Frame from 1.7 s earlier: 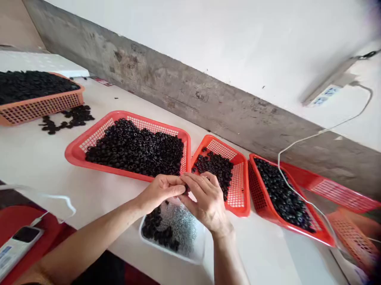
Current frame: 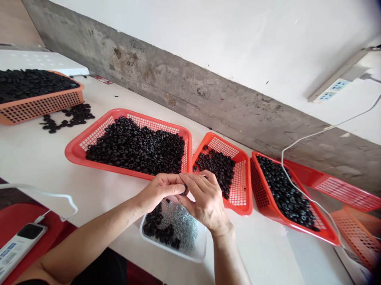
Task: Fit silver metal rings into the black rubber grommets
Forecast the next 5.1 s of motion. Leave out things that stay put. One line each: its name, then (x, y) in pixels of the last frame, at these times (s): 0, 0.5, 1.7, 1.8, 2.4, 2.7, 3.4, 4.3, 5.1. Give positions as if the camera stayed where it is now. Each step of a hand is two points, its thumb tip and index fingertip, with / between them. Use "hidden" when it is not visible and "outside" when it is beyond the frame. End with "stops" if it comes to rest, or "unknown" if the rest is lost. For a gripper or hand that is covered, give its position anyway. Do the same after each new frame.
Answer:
black rubber grommet: (186, 190) (186, 190) (187, 189) (186, 189) (185, 188) (185, 186) (204, 182) (219, 174) (224, 176)
left hand: (186, 187)/(184, 194) (188, 188)/(184, 193) (190, 187)/(186, 193) (189, 186)/(186, 193) (187, 187)/(192, 189) (186, 186)/(191, 186) (205, 181)/(204, 177) (222, 173)/(221, 175) (230, 178)/(226, 185)
right hand: (176, 193)/(178, 177) (178, 188)/(179, 177) (178, 191)/(177, 173) (180, 196)/(179, 174) (184, 196)/(182, 178) (184, 193)/(183, 178) (209, 182)/(203, 177) (210, 175)/(214, 164) (217, 178)/(219, 166)

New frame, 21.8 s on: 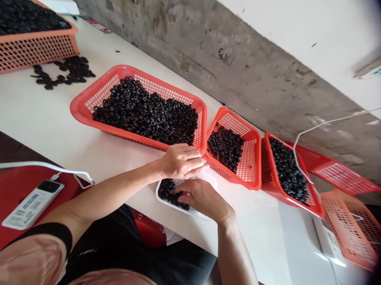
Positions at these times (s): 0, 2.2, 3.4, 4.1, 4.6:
left hand: (206, 166)/(200, 164) (206, 161)/(215, 162) (207, 164)/(216, 161) (210, 165)/(213, 160) (213, 161)/(214, 159)
right hand: (181, 194)/(176, 196) (321, 216)/(310, 212) (215, 167)/(209, 173) (216, 165)/(211, 172) (217, 168)/(213, 175)

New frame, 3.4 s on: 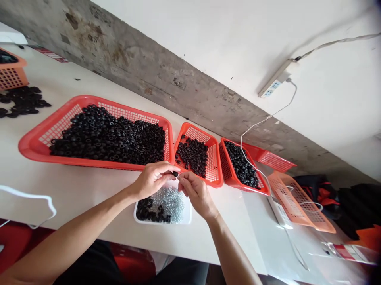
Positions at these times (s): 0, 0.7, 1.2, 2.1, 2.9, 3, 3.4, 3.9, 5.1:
black rubber grommet: (175, 173) (174, 172) (175, 172) (175, 173) (177, 178) (177, 179) (177, 182) (174, 174) (176, 172)
left hand: (174, 176)/(180, 172) (175, 176)/(177, 171) (176, 172)/(178, 170) (176, 177)/(178, 172) (178, 179)/(180, 177) (179, 182)/(180, 179) (179, 182)/(181, 180) (174, 175)/(175, 171) (179, 171)/(179, 168)
right hand: (181, 177)/(178, 183) (180, 176)/(178, 182) (181, 177)/(180, 184) (178, 178)/(177, 184) (181, 181)/(179, 188) (181, 182)/(180, 189) (177, 181)/(182, 187) (165, 201)/(163, 206) (191, 175)/(192, 169)

